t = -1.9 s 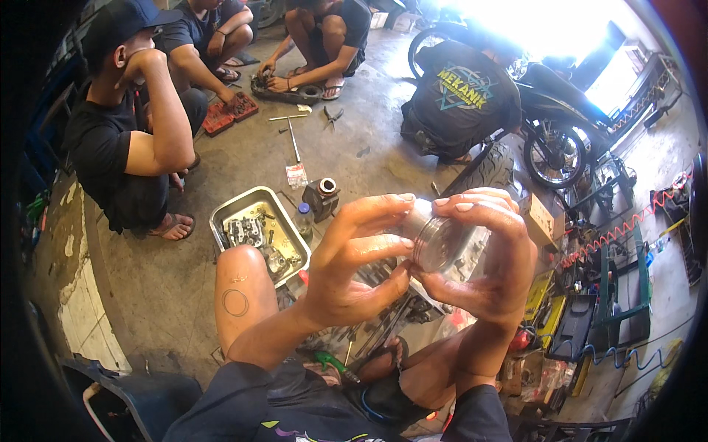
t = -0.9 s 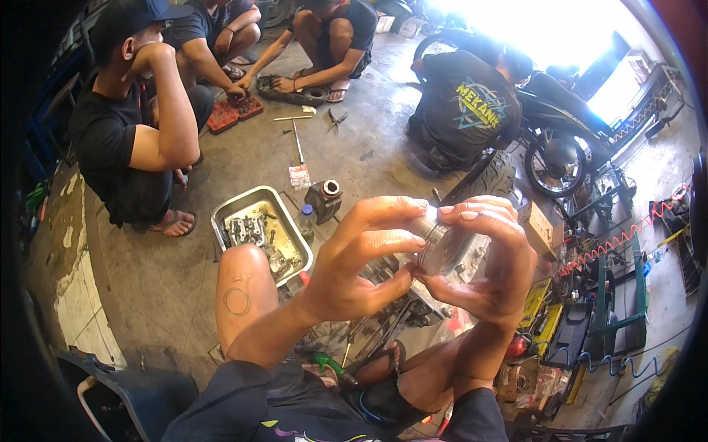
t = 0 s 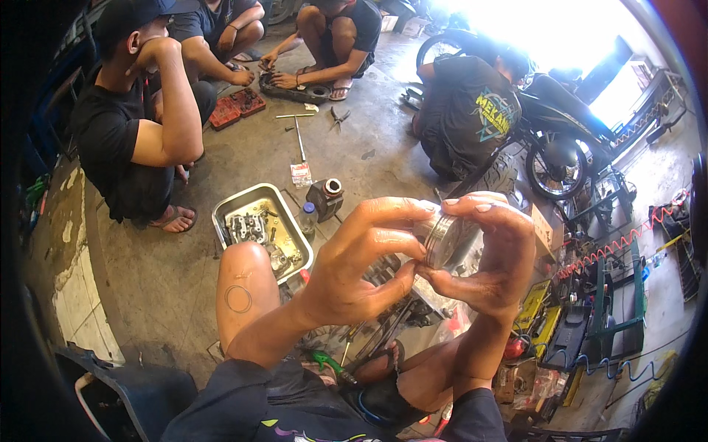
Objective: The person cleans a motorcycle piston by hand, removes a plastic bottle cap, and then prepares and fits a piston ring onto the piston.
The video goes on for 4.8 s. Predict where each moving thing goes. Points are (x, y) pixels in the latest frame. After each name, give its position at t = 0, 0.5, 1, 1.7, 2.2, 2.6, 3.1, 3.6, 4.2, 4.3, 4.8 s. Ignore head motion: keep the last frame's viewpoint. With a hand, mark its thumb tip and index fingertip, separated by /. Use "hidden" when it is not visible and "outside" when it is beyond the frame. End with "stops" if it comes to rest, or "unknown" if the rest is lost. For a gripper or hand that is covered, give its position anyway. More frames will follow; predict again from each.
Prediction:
silver motorcycle piston: (438, 236) (436, 229) (425, 228) (394, 220) (386, 218) (387, 219) (391, 222) (409, 224) (422, 249) (423, 247) (413, 239)
left hand: (414, 264)/(418, 244) (413, 257)/(419, 243) (397, 241)/(384, 184) (388, 227)/(385, 189) (386, 230)/(365, 189) (373, 223)/(371, 188) (370, 222)/(376, 192) (389, 216)/(394, 190) (402, 230)/(404, 219) (405, 237)/(408, 218) (406, 250)/(402, 208)
right hand: (426, 263)/(475, 210) (425, 262)/(475, 203) (426, 265)/(466, 188) (422, 236)/(439, 185) (412, 226)/(435, 190) (412, 226)/(434, 192) (416, 229)/(432, 192) (427, 244)/(424, 173) (433, 289)/(427, 182) (431, 286)/(431, 181) (417, 275)/(440, 172)

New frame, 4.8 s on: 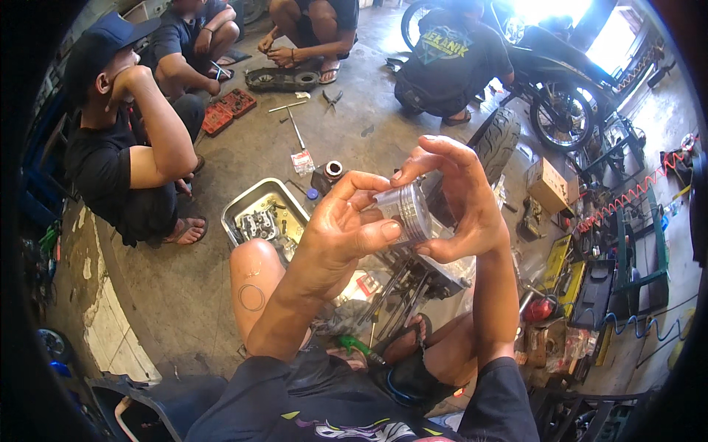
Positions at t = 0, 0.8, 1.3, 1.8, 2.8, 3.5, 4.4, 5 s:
silver motorcycle piston: (404, 213) (406, 216) (405, 212) (398, 207) (408, 213) (413, 222) (417, 229) (412, 221)
left hand: (396, 227)/(390, 181) (407, 236)/(391, 188) (405, 230)/(391, 186) (401, 222)/(383, 179) (406, 227)/(391, 182) (413, 267)/(399, 201) (411, 268)/(397, 201) (405, 258)/(390, 203)
right hand: (416, 251)/(420, 136) (416, 219)/(417, 145) (452, 155)/(478, 103) (451, 182)/(474, 112) (422, 241)/(435, 132) (428, 254)/(455, 137) (426, 261)/(457, 156) (421, 256)/(461, 148)

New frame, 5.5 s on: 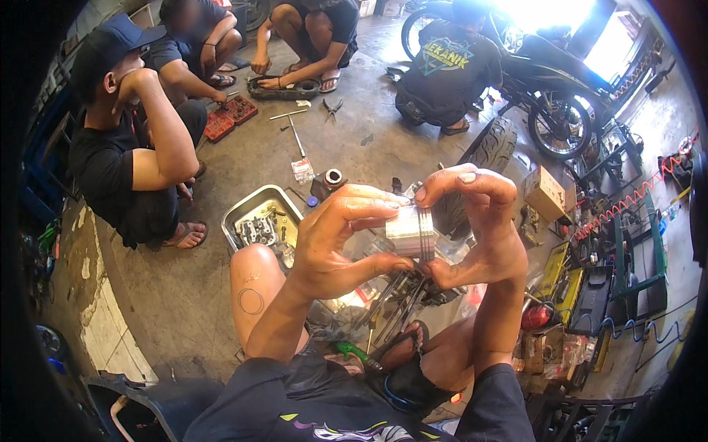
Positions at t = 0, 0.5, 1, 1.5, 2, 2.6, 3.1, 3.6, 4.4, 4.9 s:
silver motorcycle piston: (410, 232) (412, 232) (413, 232) (410, 227) (410, 230) (415, 231) (415, 235) (265, 305) (214, 290) (242, 290)
left hand: (403, 270)/(392, 209) (406, 269)/(393, 211) (406, 266)/(392, 216) (406, 266)/(389, 209) (406, 269)/(390, 210) (408, 262)/(392, 218) (410, 268)/(392, 217) (280, 327)/(246, 291) (223, 308)/(195, 286) (241, 302)/(226, 284)
right hand: (422, 262)/(455, 178) (421, 264)/(463, 173) (421, 264)/(460, 168) (420, 258)/(455, 166) (419, 260)/(461, 166) (424, 264)/(464, 163) (422, 268)/(468, 167) (366, 217)/(364, 200) (297, 313)/(277, 306) (297, 309)/(282, 304)

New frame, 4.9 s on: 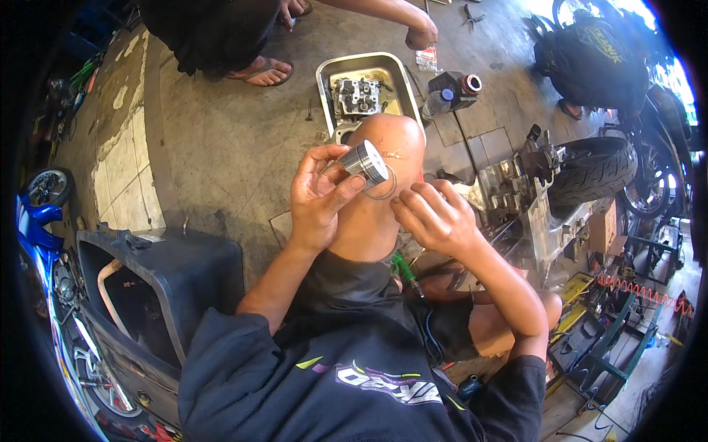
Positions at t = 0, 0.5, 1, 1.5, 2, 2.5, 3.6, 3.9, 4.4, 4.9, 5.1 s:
silver motorcycle piston: (364, 164) (363, 162) (371, 170) (431, 202) (446, 219) stops
thin metal piston ring: (379, 182) (384, 181) (440, 203) (474, 199) (495, 239) (491, 240) (492, 239) (489, 238) (487, 240) (494, 234) (495, 232)
left hand: (359, 181)/(341, 147) (358, 178)/(341, 146) (373, 192)/(350, 153) (429, 227)/(413, 171) (451, 248)/(431, 188) (455, 251)/(432, 190) (455, 250)/(433, 194) (457, 250)/(432, 194) (452, 248)/(428, 190) (448, 249)/(422, 188) (446, 248)/(422, 187)
right hand: (410, 211)/(399, 198) (410, 210)/(405, 200) (456, 207)/(463, 199) (485, 218)/(489, 184) (481, 265)/(518, 264) (468, 271)/(502, 277) (466, 273)/(501, 279) (465, 269)/(494, 276) (463, 270)/(489, 268) (474, 254)/(500, 250) (472, 251)/(497, 244)

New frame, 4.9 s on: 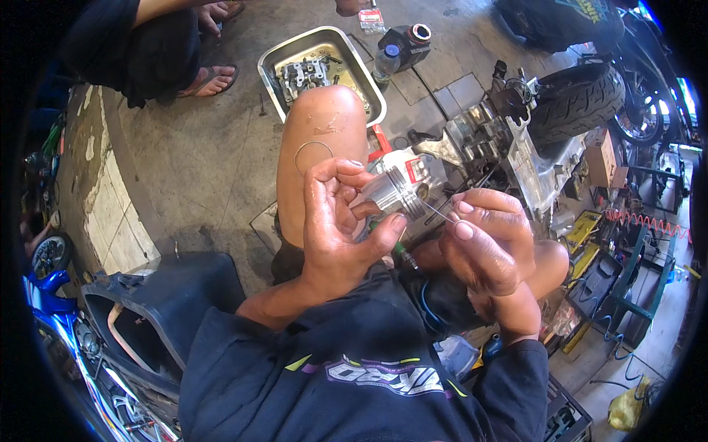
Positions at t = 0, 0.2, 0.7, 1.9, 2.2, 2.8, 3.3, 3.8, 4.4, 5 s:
silver motorcycle piston: (393, 194) (394, 194) (383, 189) (386, 192) (385, 192) (385, 188) (381, 192) (384, 195) (402, 250) (406, 272)
thin metal piston ring: (428, 203) (432, 201) (407, 208) (397, 189) (396, 188) (394, 178) (390, 179) (395, 187) (420, 249) (421, 277)
left hand: (402, 224)/(354, 160) (399, 223)/(355, 159) (389, 213)/(351, 158) (378, 208)/(355, 159) (374, 209)/(358, 162) (366, 190)/(361, 161) (340, 175)/(372, 158) (351, 182)/(380, 164) (398, 277)/(407, 221) (394, 301)/(414, 245)
right hand: (434, 224)/(453, 219) (431, 221)/(450, 211) (417, 235)/(434, 241) (410, 223)/(413, 219) (409, 221)/(411, 216) (410, 214)/(420, 203) (415, 208)/(429, 197) (430, 202)/(435, 189) (437, 232)/(436, 230) (437, 253)/(436, 253)

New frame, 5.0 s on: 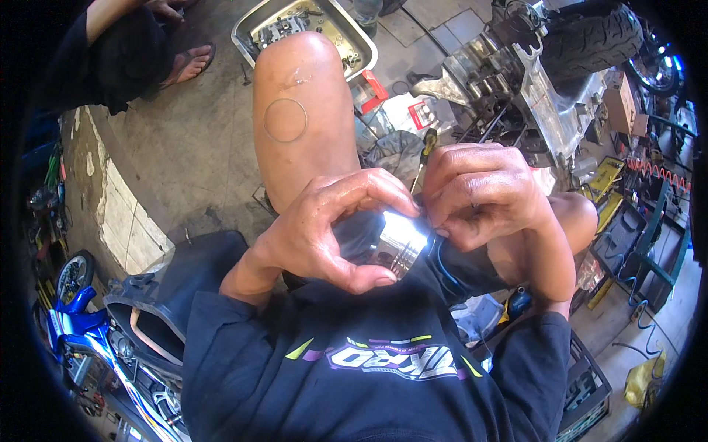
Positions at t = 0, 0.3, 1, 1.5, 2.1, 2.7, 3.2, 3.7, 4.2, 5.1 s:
silver motorcycle piston: (399, 243) (405, 254) (406, 258) (404, 255) (421, 212) (424, 219) (423, 219) (417, 227) (420, 231) (418, 205)
thin metal piston ring: (419, 248) (424, 260) (425, 260) (423, 257) (438, 218) (441, 224) (439, 224) (435, 232) (439, 234) (429, 203)
left hand: (388, 278)/(407, 208) (389, 290)/(410, 226) (391, 286)/(408, 223) (388, 286)/(406, 223) (416, 250)/(406, 172) (414, 240)/(403, 175) (411, 243)/(402, 177) (405, 255)/(404, 188) (407, 261)/(407, 201) (399, 205)/(413, 164)
right hand: (439, 215)/(435, 217) (442, 227)/(436, 229) (443, 227)/(440, 229) (443, 226)/(440, 227) (413, 248)/(430, 176) (419, 244)/(439, 180) (419, 256)/(438, 180) (417, 253)/(443, 188) (417, 256)/(451, 191) (420, 246)/(447, 160)

